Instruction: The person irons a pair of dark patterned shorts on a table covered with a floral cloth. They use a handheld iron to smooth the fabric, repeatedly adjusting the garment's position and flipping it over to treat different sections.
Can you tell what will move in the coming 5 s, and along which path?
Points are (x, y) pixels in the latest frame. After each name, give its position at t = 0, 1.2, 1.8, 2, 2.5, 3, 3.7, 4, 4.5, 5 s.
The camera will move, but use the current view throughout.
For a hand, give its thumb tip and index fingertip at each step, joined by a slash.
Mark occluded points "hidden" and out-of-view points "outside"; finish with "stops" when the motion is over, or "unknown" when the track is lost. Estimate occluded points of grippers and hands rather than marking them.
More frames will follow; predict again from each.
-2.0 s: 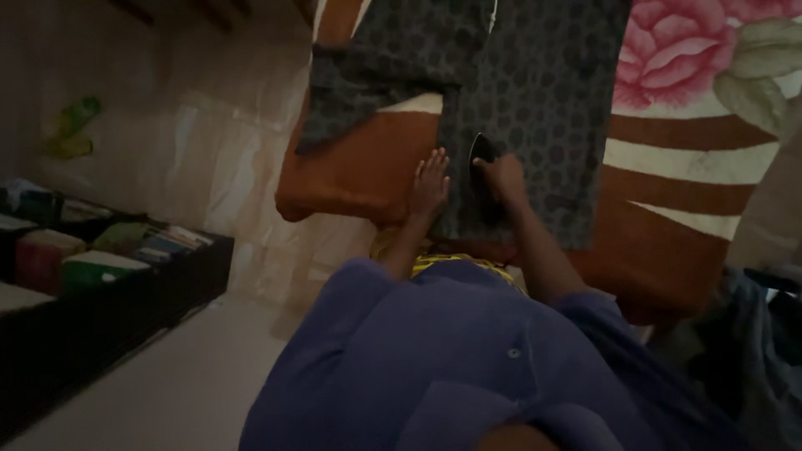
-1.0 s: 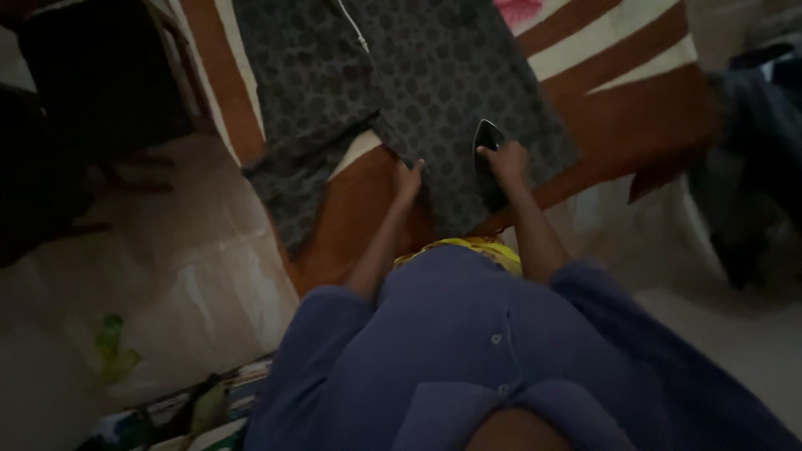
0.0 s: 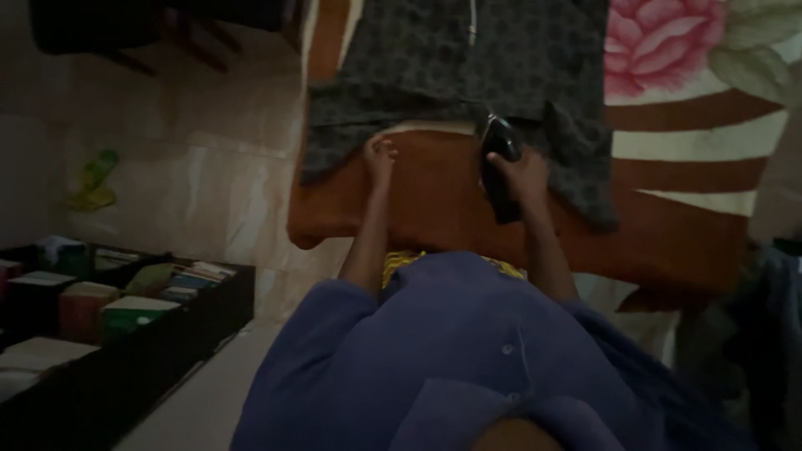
black clothes iron: (500, 165) (506, 191) (523, 193) (525, 196) (533, 196) (528, 190) (444, 167) (456, 129) (417, 194) (389, 194)
dark patterned shorts: (470, 81) (448, 107) (461, 87) (470, 78) (482, 74) (465, 96) (462, 98) (480, 100) (459, 113) (459, 113)
left hand: (381, 130)/(380, 126) (396, 216)/(374, 203) (460, 166)/(457, 164) (461, 123)/(460, 117) (482, 112)/(476, 107) (453, 201)/(448, 187) (325, 192)/(309, 201) (324, 181)/(310, 186) (314, 185)/(320, 185) (317, 192)/(327, 193)
right hand: (489, 157)/(513, 154) (496, 181)/(515, 187) (512, 189)/(533, 193) (514, 191)/(536, 188) (522, 188)/(544, 192) (515, 181)/(538, 175) (428, 157)/(450, 149) (445, 120)/(468, 133) (404, 192)/(426, 189) (379, 196)/(401, 198)

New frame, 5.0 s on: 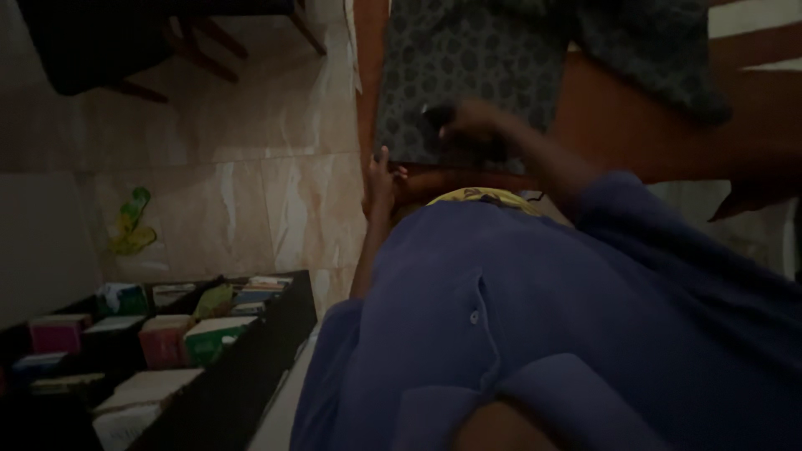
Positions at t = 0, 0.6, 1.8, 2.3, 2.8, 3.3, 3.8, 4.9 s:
black clothes iron: (454, 129) (416, 80) (399, 119) (484, 96) (510, 96) (481, 82) (463, 49) (435, 56)
left hand: (383, 148)/(390, 150) (384, 143)/(389, 143) (340, 127)/(353, 132) (422, 106)/(406, 82) (420, 104)/(403, 78) (420, 103)/(403, 78) (417, 124)/(401, 99) (401, 78)/(405, 79)
right hand: (445, 134)/(466, 130) (395, 70)/(416, 74) (390, 123)/(407, 115) (473, 85)/(491, 97) (503, 71)/(522, 82) (469, 67)/(486, 83) (448, 24)/(465, 34) (422, 31)/(441, 49)

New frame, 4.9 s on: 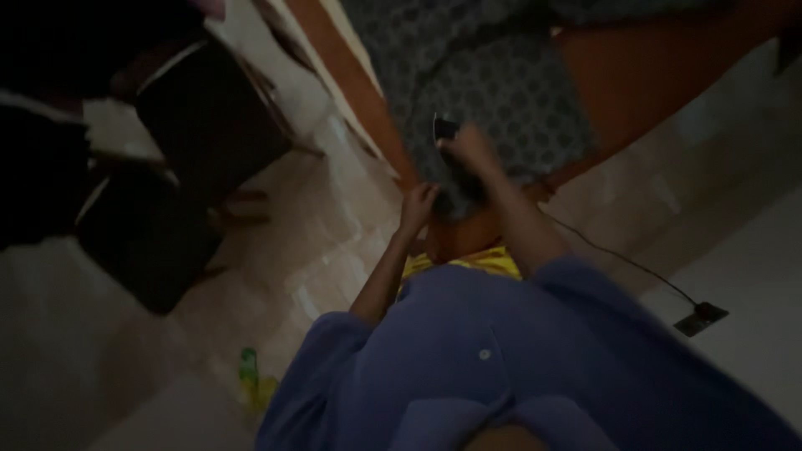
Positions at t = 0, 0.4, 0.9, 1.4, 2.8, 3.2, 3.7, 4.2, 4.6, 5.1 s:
black clothes iron: (455, 157) (426, 150) (409, 138) (412, 122) (385, 74) (395, 51) (393, 45) (371, 39) (362, 28) (328, 37)
dark patterned shorts: (508, 31) (508, 31) (446, 17) outside outside (421, 9) (432, 36) (441, 53) stops
left hand: (435, 186)/(437, 184) (365, 125)/(359, 121) (338, 25)/(313, 29) outside outside outside outside outside/(277, 2) outside outside
right hand: (436, 145)/(458, 148) (411, 139)/(432, 147) (397, 119)/(417, 126) (389, 119)/(412, 115) (376, 50)/(396, 65) (380, 43)/(403, 46) (377, 41)/(392, 32) (357, 35)/(375, 31) (342, 21)/(361, 31) (309, 25)/(334, 35)

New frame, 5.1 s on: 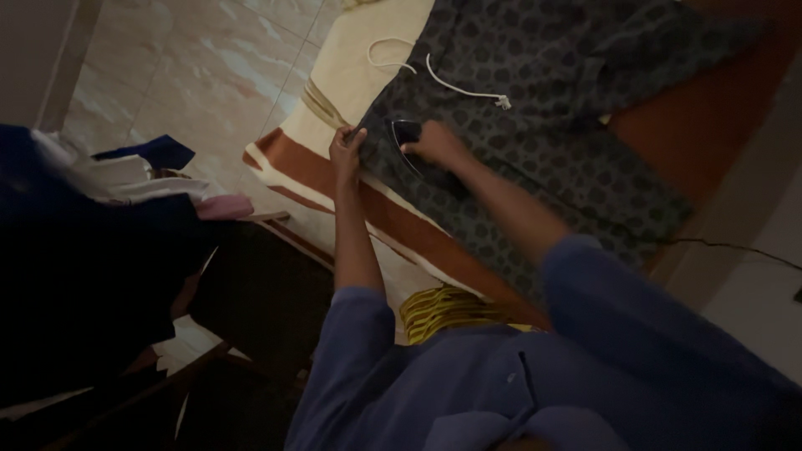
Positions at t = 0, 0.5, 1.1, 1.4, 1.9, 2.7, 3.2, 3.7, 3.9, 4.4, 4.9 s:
black clothes iron: (424, 154) (418, 183) (392, 151) (382, 146) (462, 157) (416, 185) (495, 192) (607, 204) (620, 191) (628, 146) (632, 132)
dark patterned shorts: (541, 113) (543, 112) (550, 67) stops
left hand: (364, 131)/(356, 129) (362, 131)/(352, 123) (349, 146)/(329, 132) (356, 149)/(329, 136) (373, 148)/(328, 135) (359, 152)/(338, 134) (449, 172)/(436, 148) (545, 192)/(531, 170) (554, 196)/(539, 173) (568, 199)/(552, 176) (580, 204)/(564, 180)
right hand: (404, 153)/(427, 149) (401, 181)/(424, 172) (380, 155)/(404, 144) (374, 151)/(392, 131) (444, 160)/(468, 149) (397, 180)/(420, 179) (479, 178)/(500, 180) (580, 193)/(600, 195) (591, 180)/(614, 182) (601, 138)/(632, 134) (603, 125)/(623, 112)

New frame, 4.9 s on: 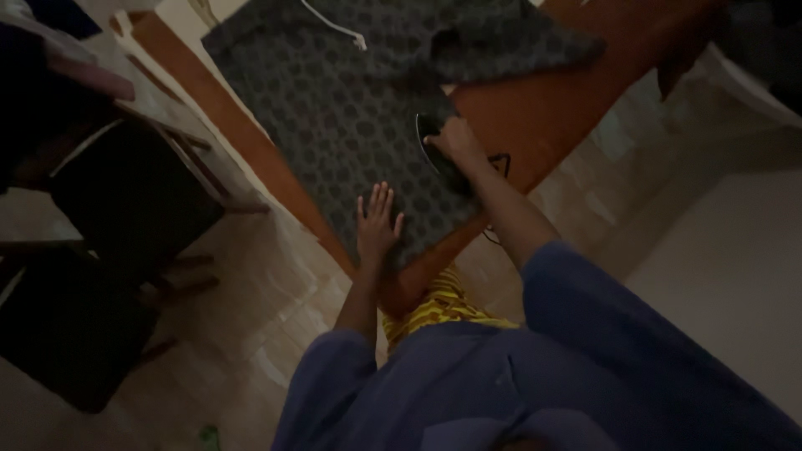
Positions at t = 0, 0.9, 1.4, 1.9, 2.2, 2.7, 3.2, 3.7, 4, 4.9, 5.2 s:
black clothes iron: (441, 153) (559, 170) outside outside outside outside stops
dark patterned shorts: (386, 73) (386, 73) (386, 73) (386, 73) (380, 92) (415, 108) (424, 148) (407, 187) (412, 204) (402, 191) (400, 177)
left hand: (402, 214)/(389, 190) (402, 191)/(394, 182) (552, 90)/(555, 64) (511, 21)/outside (494, 45)/(480, 30) (541, 146)/(529, 144) (566, 207)/(548, 195) (467, 163)/(411, 163) (486, 204)/(449, 173) (398, 256)/(364, 272) (394, 222)/(345, 215)
right hand: (425, 142)/(442, 132) (537, 167)/(556, 161) outside outside (612, 12)/outside (550, 53)/(554, 41) (494, 69)/(516, 32) (516, 222)/(488, 213) (525, 259)/(519, 252) (431, 146)/(404, 137) (407, 136)/(395, 136)

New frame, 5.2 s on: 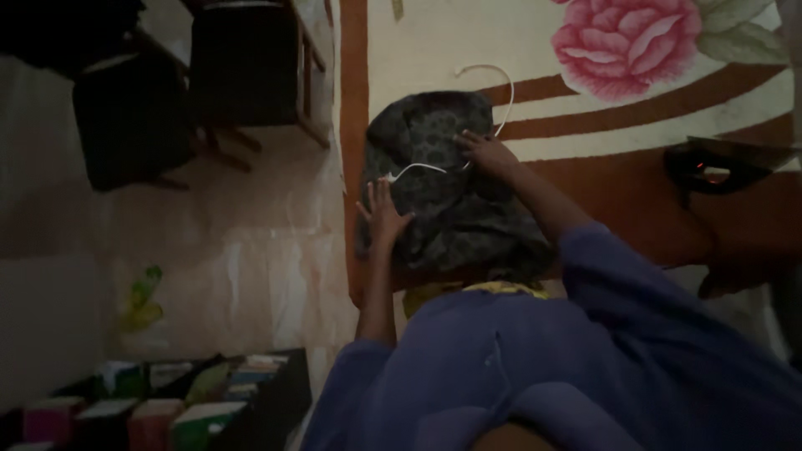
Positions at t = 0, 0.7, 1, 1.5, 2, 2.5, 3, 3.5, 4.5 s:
dark patterned shorts: (445, 185) (481, 220) (535, 280) (572, 349) (561, 366) (518, 308) (459, 113) (459, 115) (464, 186)
left hand: (412, 215)/(381, 179) (442, 228)/(429, 211) (517, 296)/(505, 269) (511, 322)/(507, 308) (455, 342)/(461, 335) (405, 301)/(416, 275) (346, 21)/(311, 1) (529, 220)/(529, 193) (564, 277)/(564, 258)
right hand: (472, 161)/(463, 155) (550, 250)/(534, 232) (598, 354)/(592, 347) (645, 408)/(650, 386) outside (736, 391)/(762, 345) (560, 17)/outside (566, 185)/(586, 181) (633, 249)/(637, 241)

